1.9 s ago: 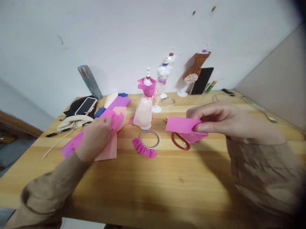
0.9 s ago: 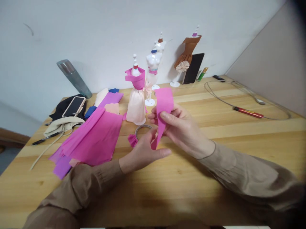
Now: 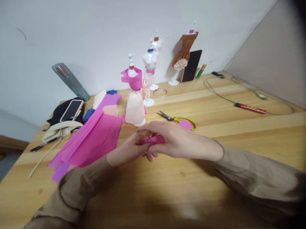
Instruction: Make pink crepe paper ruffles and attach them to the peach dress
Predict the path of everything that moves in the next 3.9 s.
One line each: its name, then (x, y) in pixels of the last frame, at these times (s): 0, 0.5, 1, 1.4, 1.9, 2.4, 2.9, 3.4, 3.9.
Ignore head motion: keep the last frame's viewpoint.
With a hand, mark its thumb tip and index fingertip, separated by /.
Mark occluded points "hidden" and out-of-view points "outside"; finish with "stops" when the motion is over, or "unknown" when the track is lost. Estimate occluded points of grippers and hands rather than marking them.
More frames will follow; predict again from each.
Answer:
pink crepe paper strip: (155, 139) (166, 141) (169, 136) (168, 135) (170, 138) (175, 140) (172, 144) (162, 145) (159, 144)
white tape roll with pink ruffle: (143, 132) (147, 136) (147, 138) (143, 137) (148, 154) (147, 162) (140, 145) (137, 145) (136, 145)
left hand: (161, 146)/(157, 155) (149, 144)/(142, 149) (148, 144)/(140, 151) (146, 142)/(139, 148) (149, 147)/(144, 152) (156, 152)/(159, 166) (156, 153)/(139, 157) (155, 151)/(136, 154) (153, 150)/(141, 156)
right hand: (147, 149)/(140, 138) (163, 137)/(166, 140) (161, 135)/(164, 136) (159, 134)/(164, 134) (164, 137)/(166, 137) (163, 136)/(171, 137) (165, 147)/(169, 147) (154, 150)/(165, 153) (149, 150)/(164, 153)

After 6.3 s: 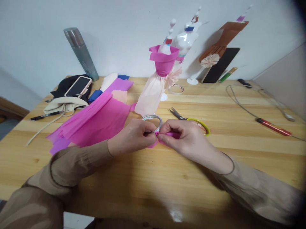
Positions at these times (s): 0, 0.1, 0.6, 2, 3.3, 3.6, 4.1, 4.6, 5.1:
left hand: (152, 136)/(145, 141) (151, 135)/(145, 140) (153, 134)/(144, 138) (157, 131)/(155, 138) (158, 133)/(149, 138) (158, 133)/(151, 139) (158, 133)/(154, 140) (157, 133)/(154, 141) (159, 129)/(157, 136)
right hand: (158, 135)/(164, 140) (159, 135)/(164, 140) (161, 133)/(162, 140) (160, 130)/(164, 135) (162, 130)/(169, 134) (162, 134)/(163, 137) (160, 132)/(168, 136) (159, 131)/(173, 131) (162, 131)/(162, 135)

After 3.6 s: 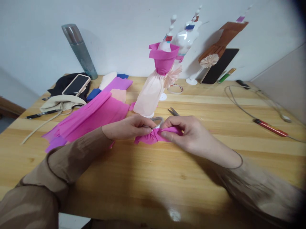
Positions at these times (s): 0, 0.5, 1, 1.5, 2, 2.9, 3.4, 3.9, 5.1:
pink crepe paper strip: (168, 132) (168, 131) (165, 129) (166, 131) (164, 134) (155, 139) (160, 146) (159, 151) (165, 184)
white tape roll with pink ruffle: (155, 124) (155, 123) (154, 122) (154, 119) (155, 123) (155, 113) (149, 121) (149, 124) (177, 153)
left hand: (156, 133)/(149, 139) (157, 132)/(153, 139) (156, 132)/(152, 140) (157, 128)/(156, 135) (158, 128)/(149, 136) (155, 126)/(155, 131) (154, 132)/(146, 144) (155, 135)/(145, 145) (173, 173)/(174, 168)
right hand: (161, 133)/(162, 137) (159, 131)/(166, 136) (157, 131)/(172, 131) (161, 131)/(160, 134) (158, 135)/(157, 138) (169, 127)/(170, 130) (166, 129)/(163, 126) (166, 130)/(167, 137) (187, 106)/(193, 110)

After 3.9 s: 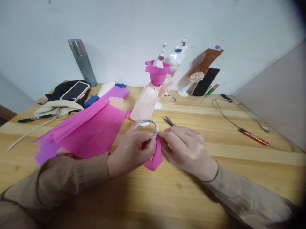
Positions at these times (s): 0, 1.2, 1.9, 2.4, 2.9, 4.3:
pink crepe paper strip: (155, 156) (160, 192) (162, 183) (159, 175) (158, 172) (159, 182)
white tape roll with pink ruffle: (145, 130) (172, 159) (166, 148) (162, 142) (159, 140) (164, 149)
scissors with red and yellow handles: (169, 122) (169, 122) (178, 132) (187, 130) (194, 140) (193, 142)
white tape backing strip: hidden (212, 138) (172, 126) (168, 121) (162, 119) (169, 130)
left hand: (150, 141)/(141, 150) (168, 180)/(169, 175) (162, 163)/(164, 172) (159, 157)/(160, 165) (158, 153)/(155, 163) (162, 162)/(159, 172)
right hand: (161, 136)/(162, 143) (180, 115)/(186, 119) (179, 133)/(174, 124) (184, 134)/(174, 124) (207, 145)/(182, 137) (196, 148)/(183, 141)

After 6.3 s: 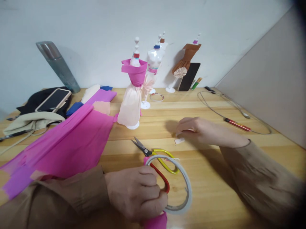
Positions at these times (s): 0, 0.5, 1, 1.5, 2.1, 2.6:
pink crepe paper strip: (157, 222) (153, 211) (153, 210) (154, 210) (154, 210) (153, 208)
white tape roll with pink ruffle: (168, 184) (160, 164) stops
white tape backing strip: (180, 140) (180, 132) (180, 131) (176, 129) (171, 134) (187, 122)
left hand: (162, 210)/(165, 199) (161, 189)/(160, 184) (161, 188)/(160, 183) (163, 190)/(160, 185) (162, 189)/(158, 185) (161, 189)/(159, 183)
right hand: (180, 134)/(179, 140) (182, 124)/(177, 124) (185, 127)/(182, 128) (182, 120)/(178, 123) (171, 134)/(168, 127) (181, 121)/(183, 121)

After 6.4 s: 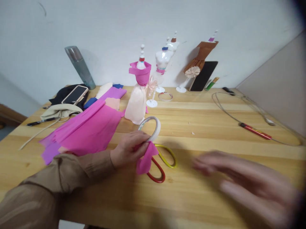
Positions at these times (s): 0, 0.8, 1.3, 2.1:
pink crepe paper strip: (146, 159) (151, 153) (153, 145) (157, 143)
white tape roll with pink ruffle: (149, 130) (133, 132) (136, 133) (137, 130)
left hand: (148, 142)/(152, 143) (134, 143)/(127, 152) (139, 140)/(130, 150) (143, 139)/(135, 148)

